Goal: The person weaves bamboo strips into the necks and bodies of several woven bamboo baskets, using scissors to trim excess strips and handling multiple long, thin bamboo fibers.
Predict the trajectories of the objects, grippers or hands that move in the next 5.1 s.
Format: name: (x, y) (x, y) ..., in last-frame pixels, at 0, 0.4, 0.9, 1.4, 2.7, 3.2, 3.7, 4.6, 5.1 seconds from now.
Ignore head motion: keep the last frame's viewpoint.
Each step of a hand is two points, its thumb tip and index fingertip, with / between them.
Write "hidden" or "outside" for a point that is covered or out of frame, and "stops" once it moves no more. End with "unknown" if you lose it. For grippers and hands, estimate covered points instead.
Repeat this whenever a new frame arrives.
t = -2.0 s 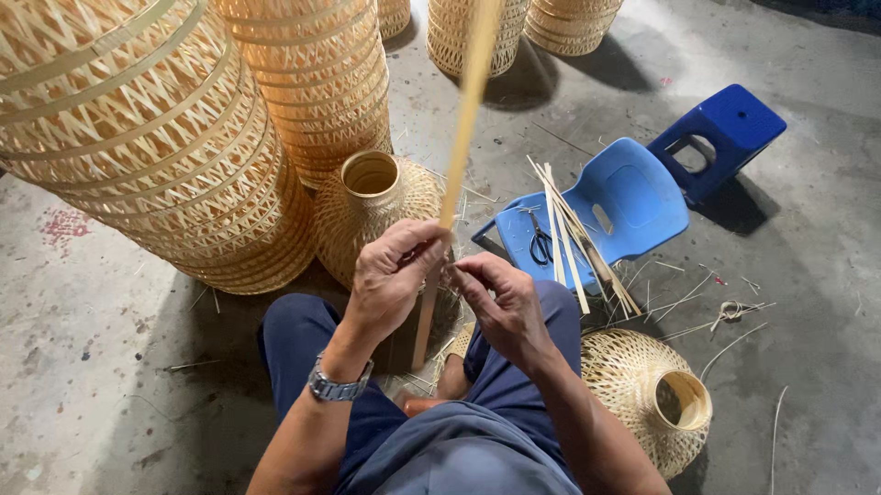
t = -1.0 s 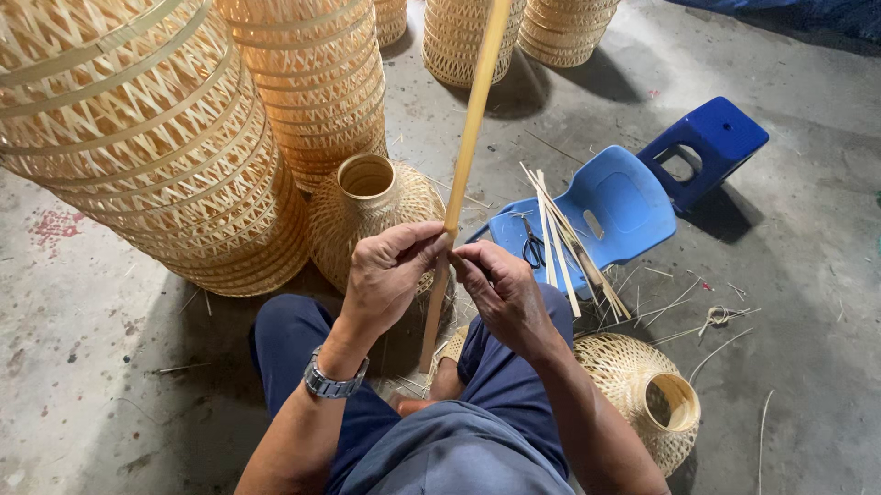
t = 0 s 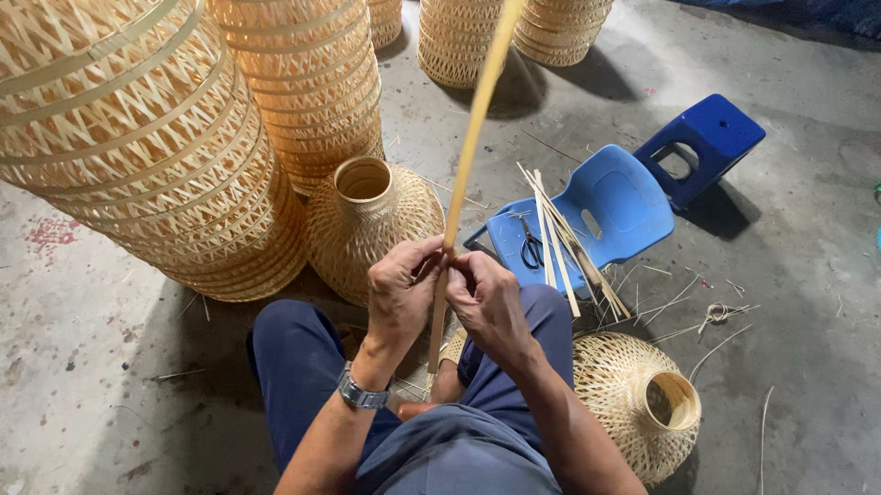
long thin bamboo strip: (456, 206) (441, 207) (411, 219) (451, 236) (351, 229) (416, 210) (426, 216) (439, 213) (431, 217)
left hand: (444, 259)/(443, 236) (445, 255)/(441, 230) (315, 88)/(319, 87) (464, 269)/(469, 267) (379, 255)/(382, 245) (426, 251)/(430, 244) (427, 253)/(433, 242) (432, 263)/(433, 248) (430, 263)/(429, 250)
right hand: (451, 270)/(451, 267) (452, 268)/(448, 257) (471, 308)/(467, 303) (479, 301)/(471, 295) (579, 275)/(584, 279) (464, 282)/(457, 275) (444, 274)/(437, 268) (444, 276)/(438, 270) (436, 277)/(441, 272)

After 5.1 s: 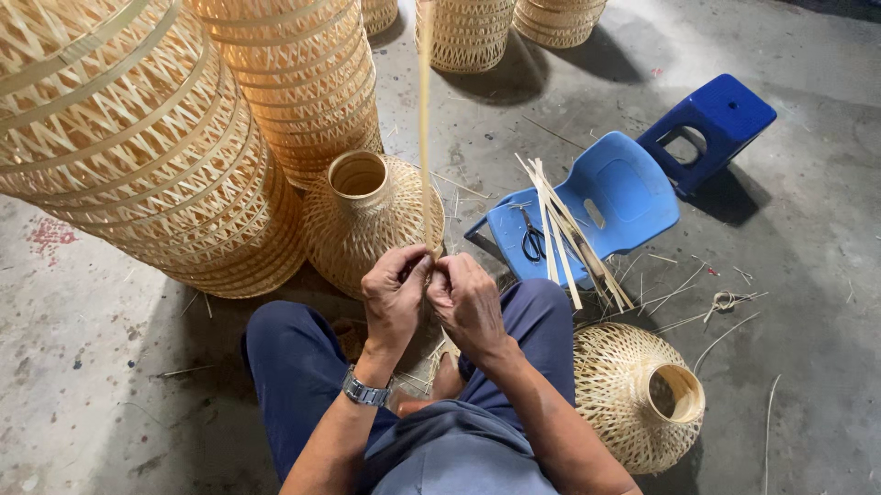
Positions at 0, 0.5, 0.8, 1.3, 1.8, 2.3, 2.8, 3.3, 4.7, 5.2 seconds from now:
long thin bamboo strip: (427, 213) (425, 214) (420, 228) (411, 226) (400, 253) (436, 238) (415, 223) (363, 223) (619, 211) hidden
left hand: (427, 260)/(426, 246) (423, 256)/(424, 241) (419, 253)/(416, 236) (413, 252)/(410, 236) (309, 148)/(315, 147) (443, 260)/(448, 254) (437, 244)/(441, 241) (343, 180)/(354, 183) (368, 296)/(367, 294) (389, 302)/(384, 298)
right hand: (434, 274)/(438, 269) (439, 270)/(433, 257) (438, 271)/(432, 262) (433, 273)/(429, 277) (463, 321)/(462, 324) (467, 294)/(460, 295) (445, 278)/(445, 286) (462, 314)/(468, 325) (628, 249)/(630, 256) (573, 298)/(580, 302)

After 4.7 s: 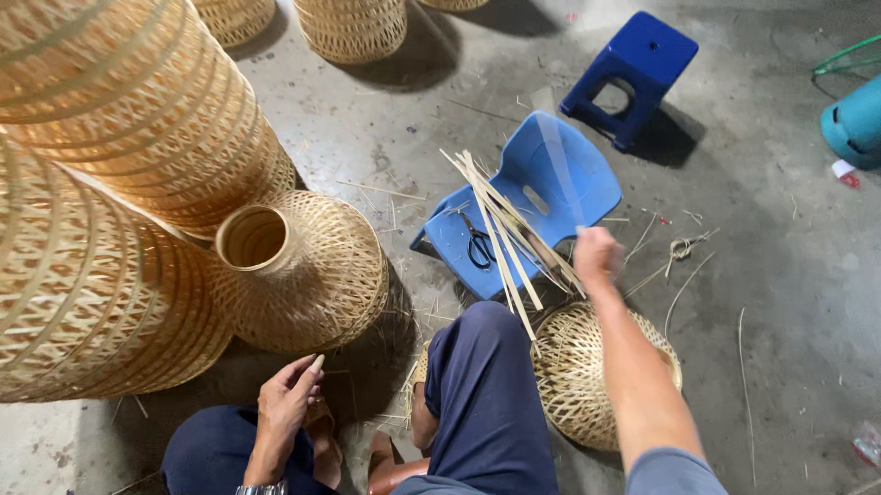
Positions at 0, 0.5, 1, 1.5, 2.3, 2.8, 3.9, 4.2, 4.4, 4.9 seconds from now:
flat pale bamboo strip: hidden hidden (519, 223) (454, 262) (305, 324) (318, 320) (310, 307) (320, 320) (311, 341) (360, 325)
left hand: (315, 366)/(316, 359) (341, 366)/(337, 358) (346, 370)/(335, 362) (376, 342)/(388, 325) (326, 370)/(330, 347) (332, 370)/(333, 353) (344, 359)/(340, 344) (319, 339)/(311, 308) (111, 268)/(126, 272) (373, 356)/(378, 339)
right hand: (584, 231)/(588, 237) (541, 291)/(548, 292) (572, 268)/(569, 269) (525, 364)/(521, 348) (356, 385)/(346, 369) (357, 385)/(351, 368) (362, 372)/(364, 361) (373, 370)/(365, 358) (397, 376)/(393, 366) (404, 375)/(397, 363)

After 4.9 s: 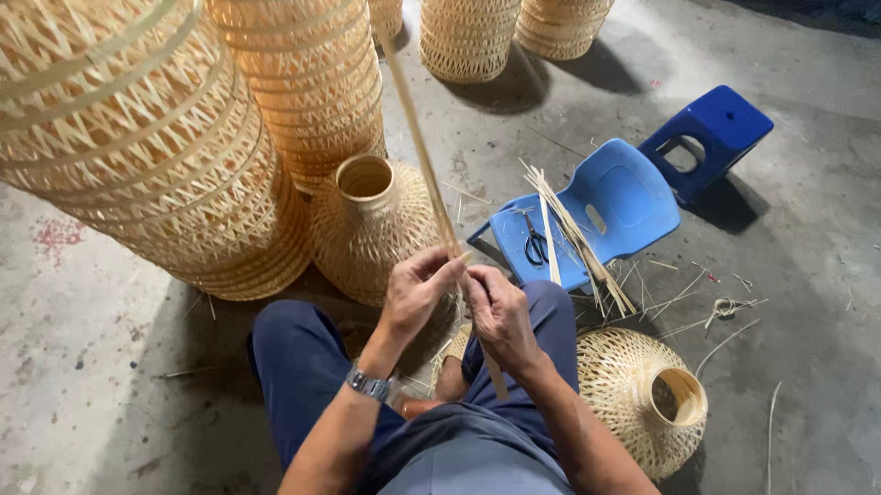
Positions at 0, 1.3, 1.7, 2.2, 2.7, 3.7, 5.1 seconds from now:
flat pale bamboo strip: (446, 234) (398, 226) (408, 218) (423, 207) (429, 207) (429, 210) (392, 201)
left hand: (452, 259)/(456, 249) (412, 238)/(419, 232) (416, 242)/(425, 235) (424, 247)/(432, 237) (424, 249)/(428, 236) (427, 249)/(426, 232) (238, 74)/(234, 82)
right hand: (471, 283)/(465, 275) (447, 291)/(441, 296) (475, 261)/(471, 262) (442, 256)/(434, 254) (440, 258)/(430, 255) (441, 258)/(439, 253) (449, 289)/(449, 286)

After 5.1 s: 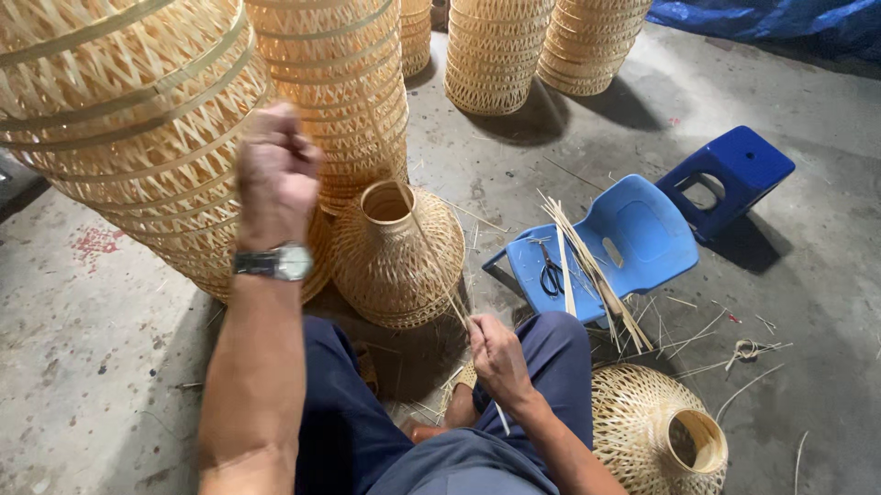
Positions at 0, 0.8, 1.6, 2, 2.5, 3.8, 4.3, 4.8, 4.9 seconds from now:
flat pale bamboo strip: (420, 234) (434, 249) (398, 244) (415, 216) (431, 238) hidden hidden hidden hidden
narrow bamboo strip: hidden hidden hidden hidden hidden (503, 280) (466, 245) (467, 247) (473, 242)
left hand: (291, 113)/(286, 120) (444, 269)/(445, 256) (399, 233)/(403, 228) (447, 259)/(451, 248) (458, 269)/(459, 259) (489, 287)/(494, 272) (470, 279)/(474, 266) stops
right hand: (469, 322)/(469, 320) (459, 293)/(459, 288) (492, 313)/(486, 300) (481, 305)/(475, 305) (685, 326)/(683, 321) (517, 321)/(495, 316) (488, 300)/(483, 293) (485, 306)/(474, 300) (483, 305)/(476, 299)

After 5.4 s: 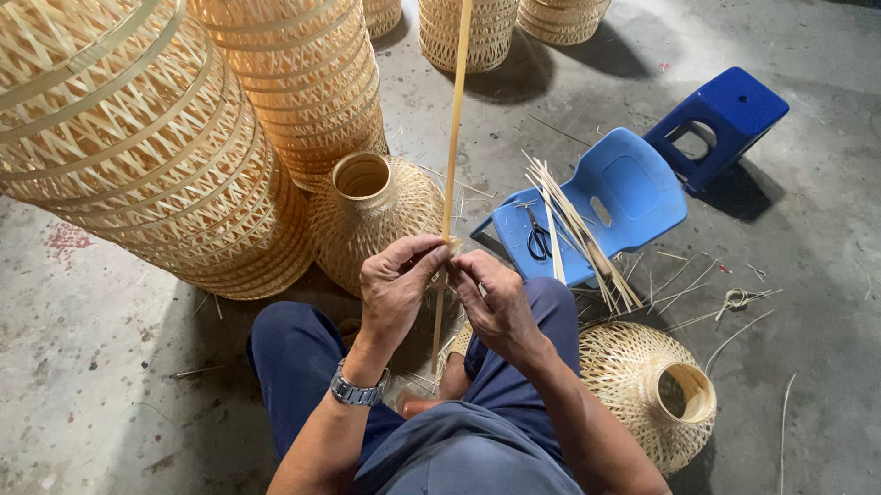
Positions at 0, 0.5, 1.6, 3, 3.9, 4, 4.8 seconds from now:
narrow bamboo strip: (447, 213) (457, 211) (448, 219) (455, 210) (414, 212) (407, 210) (439, 229)
left hand: (443, 255)/(445, 238) (449, 261)/(449, 246) (433, 253)/(443, 234) (445, 259)/(445, 242) (419, 227)/(412, 210) (401, 208)/(398, 195) (453, 252)/(455, 232)
right hand: (453, 273)/(451, 265) (454, 273)/(452, 271) (454, 280)/(440, 275) (453, 271)/(449, 268) (457, 275)/(454, 270) (461, 283)/(458, 276) (475, 272)/(469, 269)

